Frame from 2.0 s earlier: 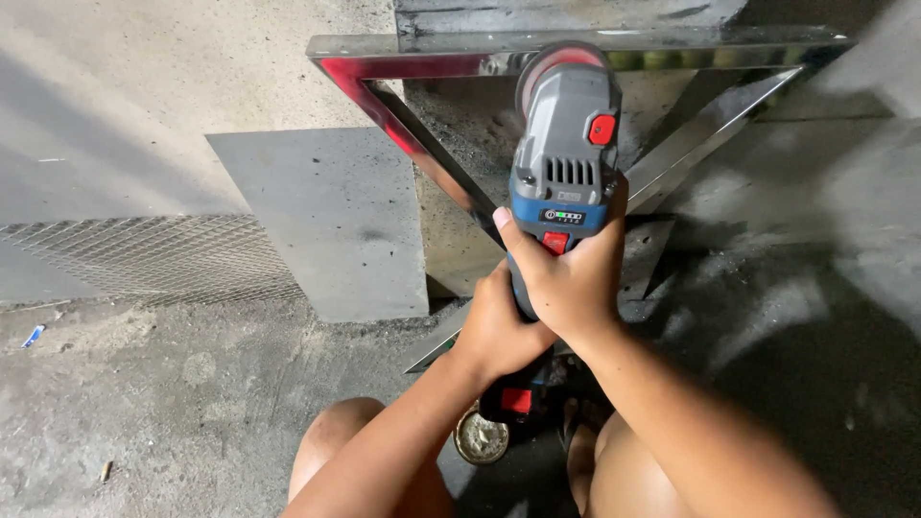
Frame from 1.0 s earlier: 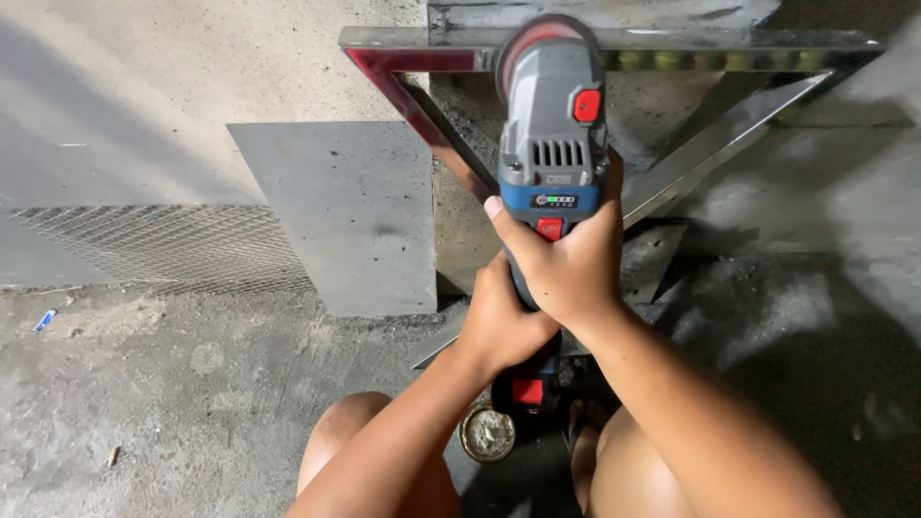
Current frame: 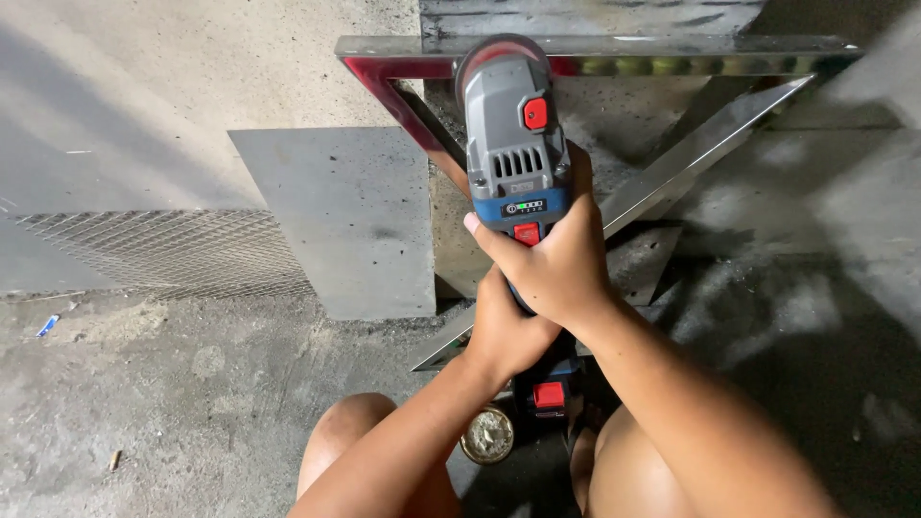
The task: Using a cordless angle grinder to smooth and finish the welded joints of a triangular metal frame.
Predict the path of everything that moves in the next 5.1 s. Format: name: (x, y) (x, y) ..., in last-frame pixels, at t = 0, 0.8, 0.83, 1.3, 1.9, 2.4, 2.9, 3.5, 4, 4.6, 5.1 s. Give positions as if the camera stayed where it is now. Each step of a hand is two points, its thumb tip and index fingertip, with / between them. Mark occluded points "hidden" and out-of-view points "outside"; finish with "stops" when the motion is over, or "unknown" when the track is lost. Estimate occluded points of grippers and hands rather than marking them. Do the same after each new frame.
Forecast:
gray and blue cordless angle grinder: (524, 210) (534, 217) (535, 218) (550, 221) (540, 224) (547, 222) (521, 213) (524, 223) (514, 213) (523, 222) (535, 220)
right hand: (482, 223)/(532, 149) (491, 229)/(542, 157) (491, 229)/(542, 158) (503, 230)/(557, 161) (495, 235)/(549, 162) (501, 232)/(556, 161) (478, 225)/(534, 144) (483, 234)/(535, 157) (473, 222)/(523, 151) (487, 227)/(529, 165) (486, 231)/(549, 157)

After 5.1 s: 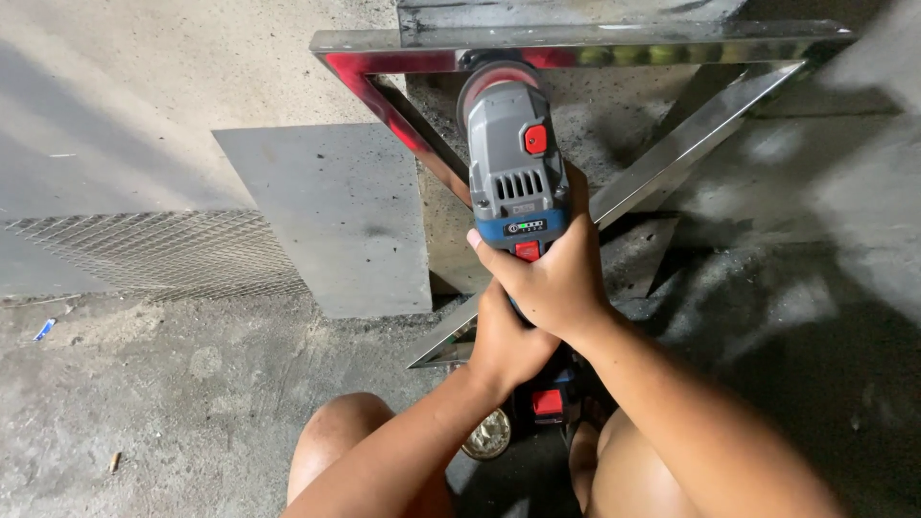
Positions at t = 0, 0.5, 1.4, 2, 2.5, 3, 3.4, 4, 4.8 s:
gray and blue cordless angle grinder: (524, 229) (526, 226) (531, 219) (528, 229) (528, 228) (541, 236) (533, 232) (529, 235) (528, 224)
right hand: (475, 240)/(535, 166) (477, 234)/(538, 164) (478, 229)/(545, 160) (477, 237)/(546, 170) (475, 234)/(542, 169) (488, 241)/(553, 178) (479, 240)/(543, 171) (474, 244)/(537, 176) (485, 232)/(535, 162)

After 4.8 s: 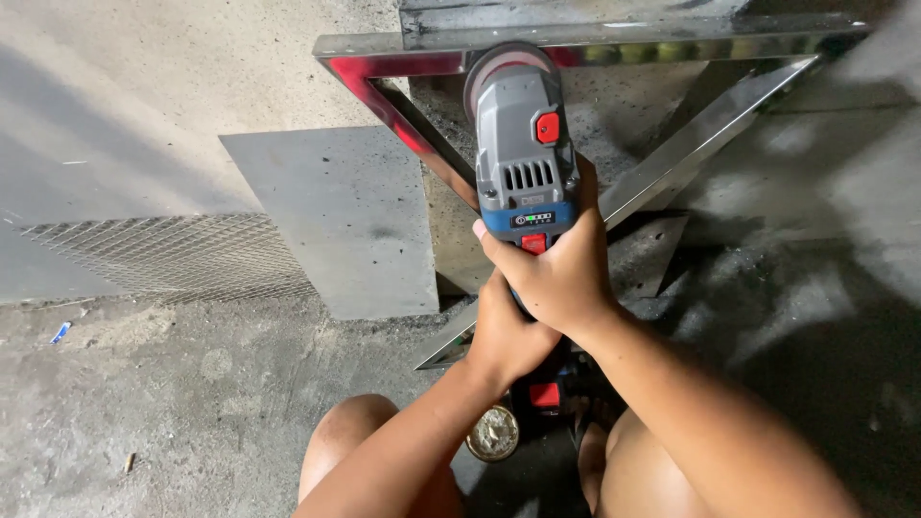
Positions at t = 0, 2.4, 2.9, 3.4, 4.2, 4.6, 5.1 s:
gray and blue cordless angle grinder: (532, 222) (529, 218) (544, 225) (547, 221) (556, 229) (586, 226) (562, 219)
right hand: (489, 231)/(539, 159) (486, 228)/(541, 156) (500, 232)/(554, 166) (500, 225)/(555, 163) (498, 235)/(563, 176) (525, 218)/(594, 175) (506, 220)/(580, 161)

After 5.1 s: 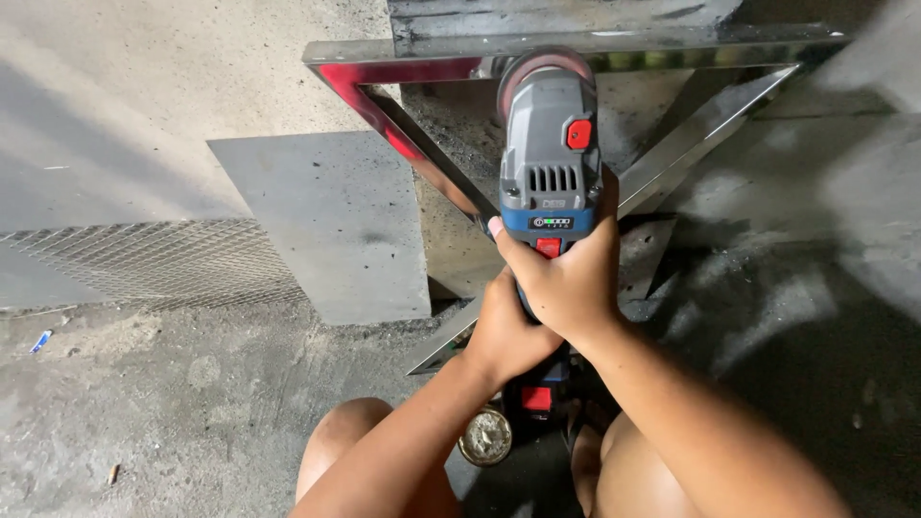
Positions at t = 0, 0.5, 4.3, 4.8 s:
gray and blue cordless angle grinder: (550, 224) (549, 225) (504, 230) (517, 228)
right hand: (495, 226)/(567, 167) (494, 228)/(558, 170) (469, 246)/(515, 161) (470, 240)/(529, 162)

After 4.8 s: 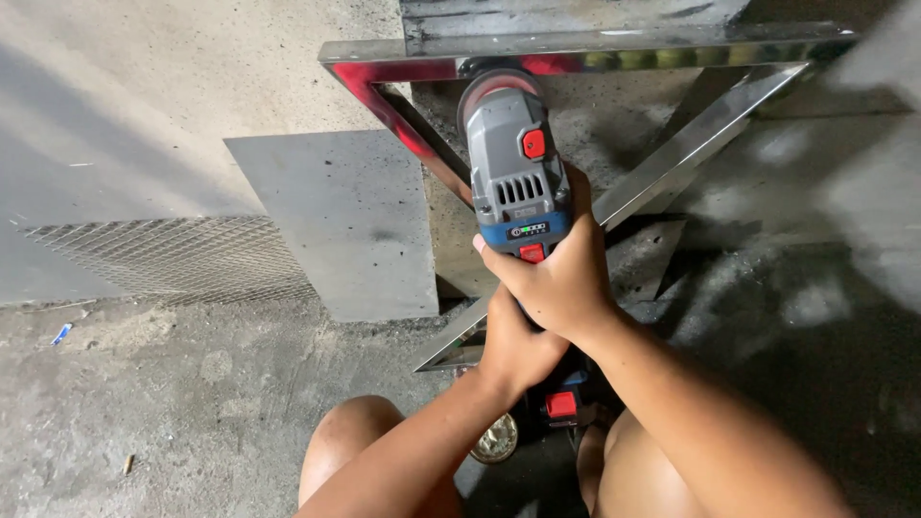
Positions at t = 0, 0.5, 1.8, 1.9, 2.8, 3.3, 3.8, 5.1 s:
gray and blue cordless angle grinder: (528, 232) (572, 235) (567, 217) (575, 218) (563, 223) (609, 214) (578, 211) (577, 222)
right hand: (482, 242)/(542, 167) (518, 240)/(578, 186) (506, 218)/(568, 168) (515, 215)/(578, 171) (503, 227)/(563, 174) (542, 212)/(610, 174) (514, 218)/(573, 164) (514, 231)/(574, 173)

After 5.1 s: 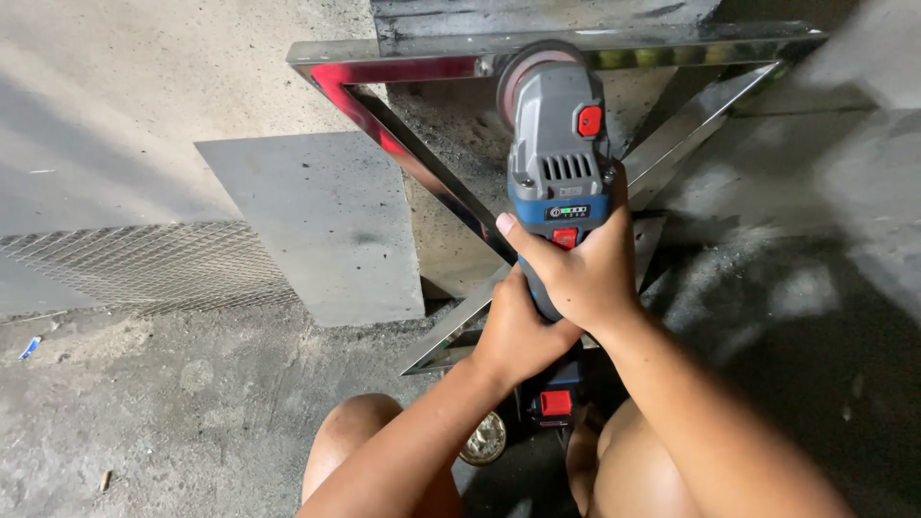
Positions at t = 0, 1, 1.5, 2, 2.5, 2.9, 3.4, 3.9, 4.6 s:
gray and blue cordless angle grinder: (566, 214) (551, 222) (555, 222) (558, 217) (604, 222) (590, 214) (544, 209) (546, 213) (550, 216)
left hand: (589, 306)/(556, 287) (585, 304)/(556, 288) (582, 306)/(553, 292) (578, 297)/(551, 285) (579, 329)/(557, 288) (580, 328)/(554, 281) (566, 314)/(537, 276) (562, 313)/(535, 281) (571, 310)/(544, 281)
right hand: (504, 225)/(562, 165) (494, 233)/(548, 167) (495, 233)/(552, 169) (498, 223)/(555, 165) (535, 220)/(613, 175) (529, 213)/(595, 165) (483, 218)/(547, 154) (486, 219)/(550, 156) (490, 224)/(555, 155)

